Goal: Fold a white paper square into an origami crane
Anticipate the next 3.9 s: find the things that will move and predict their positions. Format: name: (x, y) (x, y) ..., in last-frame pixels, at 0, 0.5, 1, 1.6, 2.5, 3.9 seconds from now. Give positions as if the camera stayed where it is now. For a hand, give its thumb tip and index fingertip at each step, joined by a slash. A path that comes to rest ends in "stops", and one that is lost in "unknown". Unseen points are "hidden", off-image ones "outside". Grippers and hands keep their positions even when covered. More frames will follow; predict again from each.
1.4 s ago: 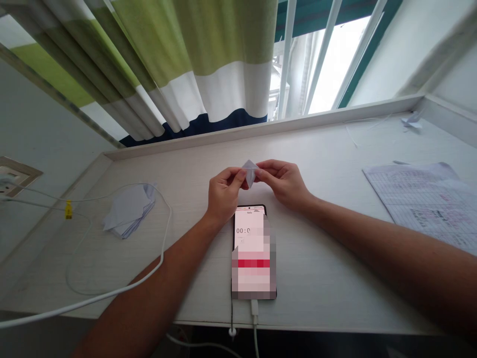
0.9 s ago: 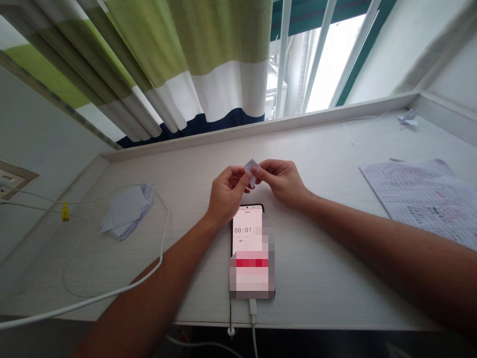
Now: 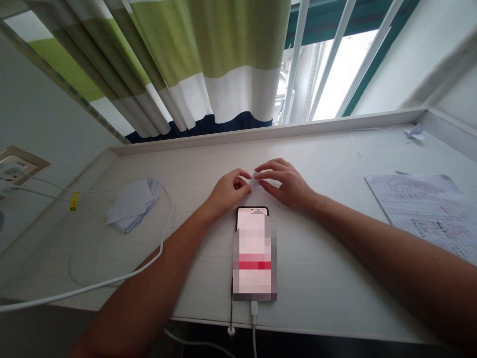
folded white origami paper: (253, 183) (254, 184) (256, 184) (255, 187) (254, 191) (256, 194)
left hand: (251, 188)/(252, 180) (248, 190)/(253, 193) (251, 189)/(254, 191) (253, 190)/(259, 180) (257, 200)/(256, 190) (256, 193)/(256, 188)
right hand: (261, 180)/(255, 181) (260, 188)/(254, 188) (265, 186)/(257, 184) (261, 188)/(259, 186) (261, 195)/(257, 197) (262, 188)/(258, 187)

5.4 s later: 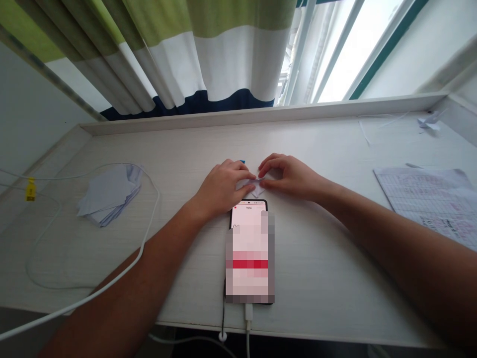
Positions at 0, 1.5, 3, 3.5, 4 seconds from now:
right hand: (261, 182)/(258, 180) (262, 184)/(255, 183) (259, 185)/(253, 189) (266, 189)/(255, 179) (260, 180)/(256, 180)

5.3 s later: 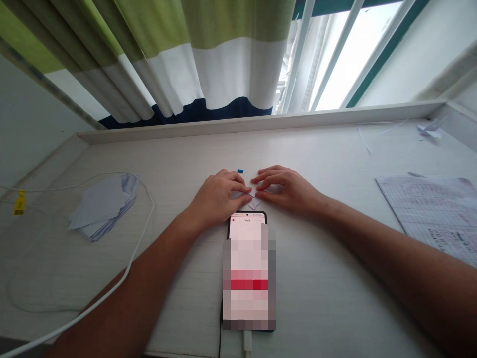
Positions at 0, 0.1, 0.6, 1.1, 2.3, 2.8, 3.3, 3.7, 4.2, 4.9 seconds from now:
folded white origami paper: (253, 199) (254, 199) (253, 200) (257, 196) (252, 199) (252, 199) (251, 194) (252, 182) (257, 183) (255, 187)
left hand: (250, 196)/(254, 192) (250, 196)/(253, 192) (251, 196)/(253, 195) (250, 197)/(253, 194) (247, 198)/(247, 183) (248, 198)/(248, 194) (247, 198)/(250, 189) (253, 181)/(256, 183) (254, 184)/(254, 176) (253, 183)/(254, 186)
right hand: (257, 192)/(255, 196) (257, 192)/(256, 196) (257, 192)/(259, 197) (270, 189)/(254, 185) (258, 195)/(258, 199) (257, 194)/(260, 199) (257, 188)/(252, 191) (257, 189)/(251, 186) (256, 181)/(255, 180) (255, 184)/(254, 187)

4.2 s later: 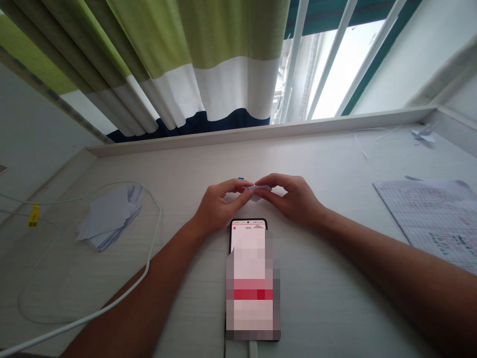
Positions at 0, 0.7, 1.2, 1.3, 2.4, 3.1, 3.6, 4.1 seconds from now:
folded white origami paper: (256, 192) (255, 195) (255, 198) (255, 199) (253, 198) (246, 188) (252, 186) (250, 189)
left hand: (254, 193)/(254, 185) (253, 192)/(254, 195) (253, 189)/(253, 194) (253, 189)/(251, 196) (253, 191)/(250, 186) (250, 189)/(251, 178) (254, 199)/(254, 184) (254, 204)/(250, 169)
right hand: (256, 190)/(254, 188) (255, 193)/(254, 195) (255, 189)/(254, 183) (255, 191)/(254, 183) (256, 185)/(255, 185) (255, 199)/(251, 198) (256, 195)/(255, 194) (259, 187)/(260, 184)

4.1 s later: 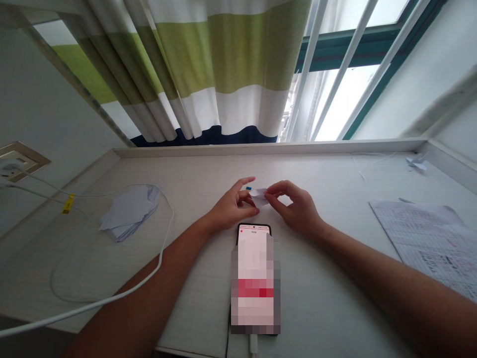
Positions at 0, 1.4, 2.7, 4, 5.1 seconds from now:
left hand: (261, 211)/(258, 180) (261, 198)/(260, 201) (263, 191)/(270, 197) (263, 193)/(268, 209) (266, 199)/(266, 206)
right hand: (267, 196)/(268, 193) (264, 198)/(264, 203) (267, 196)/(268, 194) (266, 194)/(264, 193) (261, 207)/(258, 200)

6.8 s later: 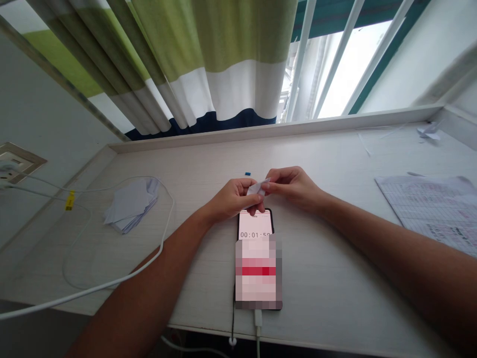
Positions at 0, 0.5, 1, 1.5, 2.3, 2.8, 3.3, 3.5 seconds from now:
folded white origami paper: (258, 189) (256, 195) (254, 193) (254, 195) (256, 195) (259, 204) (260, 200) (261, 198)
left hand: (268, 196)/(263, 197) (265, 185)/(261, 198) (260, 183)/(259, 196) (266, 185)/(260, 199) (273, 194)/(266, 196) (276, 200)/(269, 203) stops
right hand: (262, 186)/(267, 191) (266, 181)/(265, 187) (265, 180)/(259, 177) (261, 178)/(264, 192) (260, 184)/(263, 191) (259, 185)/(262, 191) (259, 181)/(267, 192) (260, 175)/(268, 192)

